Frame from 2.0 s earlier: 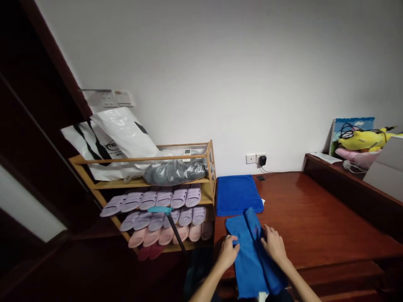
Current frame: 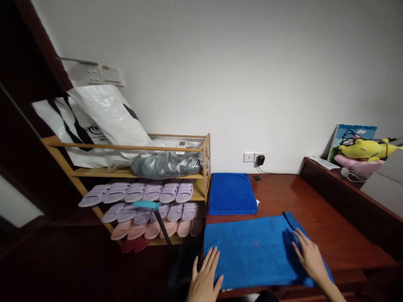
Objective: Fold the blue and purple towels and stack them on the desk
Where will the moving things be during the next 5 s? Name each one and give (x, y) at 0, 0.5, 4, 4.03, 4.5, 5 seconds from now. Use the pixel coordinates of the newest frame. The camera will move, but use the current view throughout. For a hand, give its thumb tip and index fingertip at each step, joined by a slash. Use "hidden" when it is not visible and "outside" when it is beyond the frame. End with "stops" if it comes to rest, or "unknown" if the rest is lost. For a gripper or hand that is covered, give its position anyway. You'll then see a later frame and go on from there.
light blue towel: (261, 251) (261, 253) (271, 232) (271, 233) stops
left hand: (218, 275)/(221, 251) (209, 278)/(213, 256) (235, 245)/(236, 227) (234, 249)/(235, 229) (216, 254)/(216, 235) (203, 261)/(201, 258)
right hand: (295, 246)/(293, 233) (292, 247)/(292, 233) (308, 237)/(305, 226) (312, 242)/(308, 231) (319, 257)/(313, 237) (307, 263)/(300, 246)

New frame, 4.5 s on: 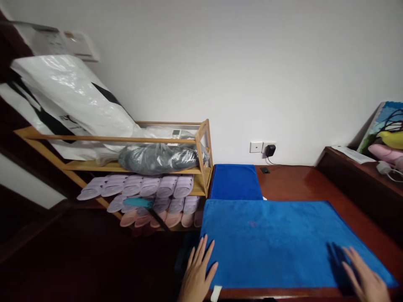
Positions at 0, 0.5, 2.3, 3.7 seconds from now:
light blue towel: (283, 242) (283, 242) (283, 242) (272, 233)
left hand: (213, 263)/(214, 242) (197, 272)/(197, 263) (207, 261)/(207, 246) (239, 245)/(236, 227)
right hand: (340, 275)/(334, 250) (324, 285)/(316, 262) (332, 259)/(325, 244) (338, 251)/(335, 240)

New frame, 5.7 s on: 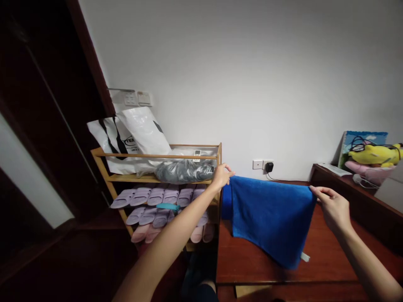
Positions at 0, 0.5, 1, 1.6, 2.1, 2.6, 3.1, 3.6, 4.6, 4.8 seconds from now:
light blue towel: (274, 216) (266, 206) (278, 220) (272, 217) (270, 248) (253, 246) (251, 248) (247, 244) (253, 254) (253, 256)
left hand: (237, 173)/(231, 172) (236, 182)/(237, 175) (242, 196)/(240, 191) (239, 189)/(232, 193) (227, 212)/(214, 222) (229, 207)/(219, 214) (228, 204)/(228, 203) (234, 216)/(233, 206) (237, 265)/(237, 244) (236, 279)/(237, 255)
right hand: (311, 188)/(312, 188) (305, 187)/(304, 183) (320, 194)/(319, 188) (324, 202)/(323, 201) (339, 219)/(338, 214) (282, 209)/(283, 214) (271, 205)/(270, 208) (257, 217)/(260, 209) (274, 281)/(272, 256) (276, 283)/(272, 267)

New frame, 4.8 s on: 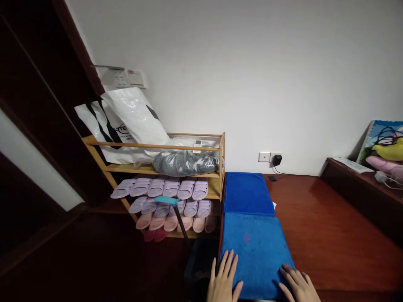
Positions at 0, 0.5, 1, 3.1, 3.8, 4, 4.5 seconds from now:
light blue towel: (256, 253) (253, 256) (254, 249) (274, 246) (252, 228) stops
left hand: (238, 282)/(240, 257) (226, 228)/(231, 224) (226, 221)/(226, 219) (222, 202)/(216, 211) (234, 191)/(234, 190) (246, 206)/(244, 196) (247, 221)/(247, 208)
right hand: (282, 289)/(278, 271) (277, 232)/(269, 225) (275, 227)/(273, 224) unknown

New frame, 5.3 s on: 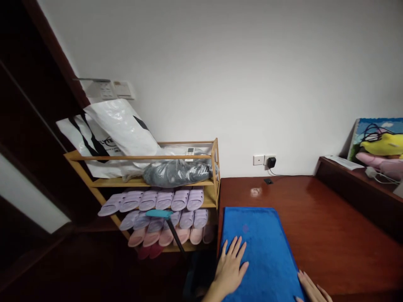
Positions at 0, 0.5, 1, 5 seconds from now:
light blue towel: (255, 251) (259, 261) (264, 271) hidden
dark blue folded towel: (281, 233) (290, 250) (303, 269) hidden

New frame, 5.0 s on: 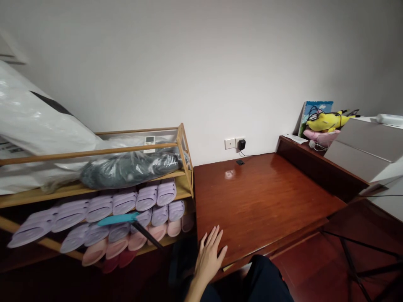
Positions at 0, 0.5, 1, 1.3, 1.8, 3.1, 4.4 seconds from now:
royal blue rolled towel with white tag: hidden hidden (225, 223) (225, 229) (224, 226) (225, 221) (236, 229)
purple rolled towel: hidden hidden (237, 233) (241, 231) (258, 210) (275, 175) (279, 182)
blue and green rolled towel: hidden hidden (252, 256) (257, 253) (271, 210) (286, 178) (290, 181)
left hand: (224, 247)/(224, 230) (239, 246)/(238, 231) (234, 228)/(225, 211) (224, 230)/(222, 216) (231, 256)/(228, 232) (229, 251)/(228, 231) unknown

